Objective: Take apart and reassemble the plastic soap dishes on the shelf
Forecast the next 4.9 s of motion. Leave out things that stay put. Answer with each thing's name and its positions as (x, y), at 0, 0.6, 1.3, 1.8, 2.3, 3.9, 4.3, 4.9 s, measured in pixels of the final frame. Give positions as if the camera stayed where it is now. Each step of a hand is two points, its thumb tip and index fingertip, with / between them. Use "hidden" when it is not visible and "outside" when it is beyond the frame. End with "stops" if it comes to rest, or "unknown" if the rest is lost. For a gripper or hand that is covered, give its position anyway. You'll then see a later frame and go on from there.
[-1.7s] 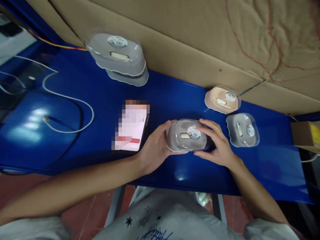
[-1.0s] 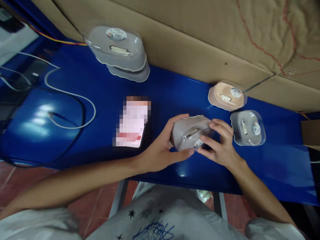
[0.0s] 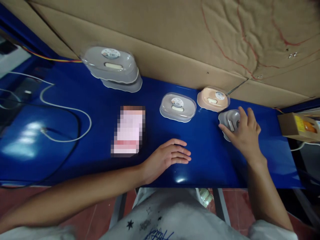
clear soap dish lid with sticker: (234, 121) (190, 146) (199, 139) (203, 132) (198, 133) (211, 118) stops
gray soap dish tray: (229, 125) (187, 151) (191, 142) (196, 133) (189, 139) (192, 127) (192, 127) (216, 116)
cream soap dish base: (231, 125) (189, 149) (187, 149) (185, 149) (190, 154) (189, 154) (192, 148) (160, 112)
left hand: (182, 146)/(187, 146) (174, 131)/(188, 139) (176, 130)/(191, 138) (177, 138)/(180, 127) (185, 157)/(187, 130) (188, 176)/(190, 173) (179, 141)/(185, 131) (152, 104)/(160, 102)
right hand: (218, 126)/(237, 107) (189, 168)/(184, 138) (198, 163)/(196, 130) (199, 151)/(202, 123) (197, 152)/(196, 123) (194, 179)/(194, 169) (199, 175)/(198, 164) (215, 136)/(220, 126)

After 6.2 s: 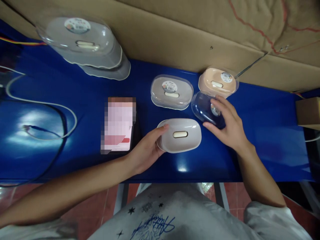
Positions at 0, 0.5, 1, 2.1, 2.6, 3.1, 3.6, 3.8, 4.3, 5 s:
clear soap dish lid with sticker: (207, 109) (185, 137) (176, 126) (169, 104) stops
gray soap dish tray: (179, 135) (178, 137) (174, 130) (168, 108) stops
cream soap dish base: (180, 135) (181, 136) (174, 129) (165, 106) stops
clear soap dish lid with sticker: (221, 81) (221, 81) (221, 81) (199, 150) (215, 107) (222, 96) stops
peach soap dish tray: (218, 84) (218, 84) (218, 84) (195, 154) (195, 154) (198, 151) (206, 132) (210, 121) (212, 123) (186, 145)
cream soap dish base: (217, 85) (217, 85) (217, 85) (195, 151) (195, 150) (192, 149) (190, 148) (191, 151) (188, 148) (188, 143)
left hand: (169, 122)/(177, 124) (173, 128)/(182, 128) (176, 149)/(185, 139) (189, 173)/(187, 128) (187, 168)/(192, 132) (189, 166)/(187, 125) (186, 162)/(186, 131) (179, 159)/(189, 140) (184, 155)/(189, 134) (171, 128)/(184, 129)
right hand: (202, 127)/(209, 102) (186, 156)/(185, 133) (180, 146)/(178, 125) (203, 171)/(203, 144) (212, 135)/(214, 113) (202, 166)/(195, 144) (207, 147)/(207, 129) (208, 138)/(211, 118) (190, 173)/(183, 152) (187, 159)/(186, 134)

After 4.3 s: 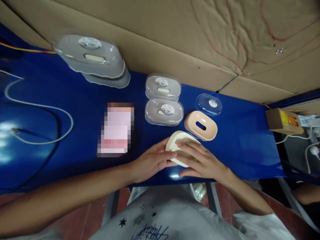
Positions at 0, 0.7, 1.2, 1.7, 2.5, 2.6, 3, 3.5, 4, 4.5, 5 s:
clear soap dish lid with sticker: (165, 110) (165, 110) (165, 110) (165, 110) (165, 110) (165, 110) (174, 126) (186, 124) (193, 105) stops
gray soap dish tray: (163, 113) (163, 113) (163, 113) (163, 113) (163, 113) (163, 113) (172, 128) (178, 140) (179, 143) (191, 125) (188, 123)
cream soap dish base: (162, 112) (162, 112) (162, 112) (162, 112) (162, 112) (162, 112) (168, 124) (177, 140) (180, 146) (184, 152) (183, 152)
clear soap dish lid with sticker: (209, 104) (209, 104) (209, 104) (208, 118) (190, 138) (199, 130) (222, 111) stops
peach soap dish tray: (201, 125) (181, 143) (178, 143) (180, 144) (187, 139) (196, 132) (220, 113) stops
cream soap dish base: (182, 147) (182, 143) (179, 141) (181, 143) (189, 139) (198, 132) (207, 123) (219, 113) stops
left hand: (179, 153)/(183, 136) (167, 130)/(179, 132) (176, 141)/(178, 132) (173, 135)/(179, 133) (177, 142)/(179, 129) (176, 145)/(179, 130) (172, 147)/(182, 137) (178, 158)/(177, 124) (179, 162)/(176, 124) (175, 165)/(187, 142) (176, 166)/(186, 148)
right hand: (185, 172)/(178, 151) (181, 159)/(180, 135) (206, 130)/(205, 107) (203, 129)/(205, 109) (190, 152)/(185, 130) (196, 143)/(194, 121) (189, 149)/(192, 123) (191, 140)/(190, 120) (186, 164)/(178, 139) (192, 140)/(188, 124) (194, 169)/(185, 138)

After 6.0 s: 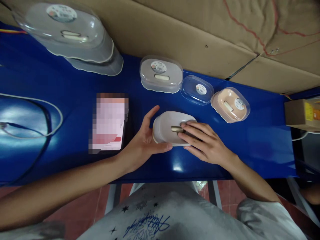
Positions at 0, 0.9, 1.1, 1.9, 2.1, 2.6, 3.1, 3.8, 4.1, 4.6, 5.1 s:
clear soap dish lid with sticker: (197, 90) (197, 90) (196, 89) (177, 130) (179, 133) (179, 136) (181, 146) (193, 97) (205, 79) stops
gray soap dish tray: (174, 129) (172, 127) (171, 130) (172, 131) (174, 132) (173, 135) (175, 139) (190, 101) (204, 83) stops
cream soap dish base: (175, 129) (172, 127) (172, 130) (173, 131) (174, 131) (174, 133) (183, 117) (192, 101) (203, 83) stops
clear soap dish lid with sticker: (233, 104) (233, 104) (233, 104) (233, 104) (233, 104) (233, 104) (233, 104) (233, 104) (232, 104) (186, 149) (194, 110)
peach soap dish tray: (230, 107) (230, 107) (230, 107) (230, 107) (230, 107) (230, 107) (230, 107) (230, 107) (228, 107) (179, 151) (175, 145)
cream soap dish base: (229, 106) (229, 106) (229, 106) (229, 106) (229, 106) (229, 106) (229, 106) (207, 125) (198, 134) (180, 150) (177, 145)
left hand: (173, 144)/(159, 106) (165, 124)/(168, 114) (165, 124)/(169, 117) (166, 127)/(171, 120) (170, 142)/(172, 119) (174, 149)/(175, 120) (179, 175)/(172, 131) (172, 154)/(173, 125) (174, 149)/(177, 132) (169, 129)/(185, 138) (163, 125)/(175, 128)
right hand: (185, 148)/(177, 134) (191, 145)/(185, 123) (194, 121)/(200, 97) (178, 151)/(183, 123) (181, 149)/(187, 128) (182, 150)/(188, 131) (187, 145)/(186, 150) (192, 116)/(203, 87) (224, 113)/(237, 94) (190, 166)/(192, 133) (192, 133)/(198, 107)

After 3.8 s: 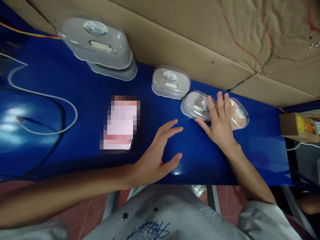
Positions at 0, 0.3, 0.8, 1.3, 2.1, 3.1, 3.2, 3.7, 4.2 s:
clear soap dish lid with sticker: (199, 105) (211, 89) stops
gray soap dish tray: (197, 108) (209, 92) stops
cream soap dish base: (198, 108) (209, 92) stops
clear soap dish lid with sticker: (238, 113) (233, 113) (193, 151) (201, 116) (207, 113) stops
peach soap dish tray: (237, 116) (230, 115) (188, 153) (183, 147) (194, 131) (185, 126) stops
cream soap dish base: (210, 132) (202, 139) (187, 152) (183, 148) (177, 141) (188, 158) (187, 157) (186, 162) (185, 170)
left hand: (180, 156)/(183, 128) (182, 151)/(184, 136) (177, 132)/(190, 142) (171, 128)/(181, 132) (170, 131)/(171, 118) (179, 170)/(180, 170) (181, 171)/(182, 169) (180, 146)/(178, 149) (185, 165)/(192, 163)
right hand: (196, 121)/(208, 96) (225, 121)/(238, 104) (196, 168)/(198, 137) (197, 138)/(204, 113) (195, 145)/(195, 125) (188, 161)/(186, 137) (189, 175)/(185, 148) (188, 178)/(190, 178) (200, 159)/(193, 141)

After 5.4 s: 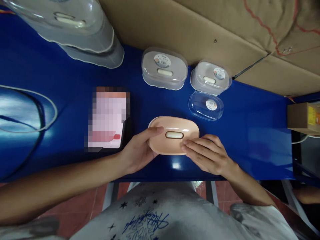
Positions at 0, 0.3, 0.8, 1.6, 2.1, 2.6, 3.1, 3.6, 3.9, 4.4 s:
clear soap dish lid with sticker: (165, 65) (165, 65) (165, 65) (165, 65) (165, 65) (165, 65) (165, 65) (178, 123) (182, 127) (184, 113)
gray soap dish tray: (165, 71) (165, 71) (165, 71) (165, 71) (165, 71) (165, 71) (165, 71) (176, 129) (180, 132) (187, 165)
clear soap dish lid with sticker: (206, 105) (206, 105) (195, 116) (183, 137) (185, 133) (205, 122) (231, 111) stops
peach soap dish tray: (174, 135) (173, 134) (175, 134) (177, 134) (182, 132) (201, 123) (227, 113) stops
cream soap dish base: (174, 135) (173, 133) (176, 134) (178, 134) (182, 131) (201, 122) (212, 118) (225, 113) stops
left hand: (166, 128)/(178, 130) (164, 123)/(173, 123) (159, 116)/(174, 122) (181, 158)/(186, 121) (176, 146)/(170, 115) (173, 145)/(176, 118) (171, 145)/(175, 131) (174, 150)/(178, 129) (173, 144)/(173, 110) (171, 173)/(187, 154)
right hand: (190, 154)/(180, 152) (201, 134)/(207, 113) (204, 134)/(205, 115) (188, 154)/(195, 137) (193, 150)/(204, 112) (207, 139)/(214, 113) (173, 103)/(170, 71) (185, 142)/(181, 128) (187, 147)/(187, 127) (188, 131)/(186, 110)

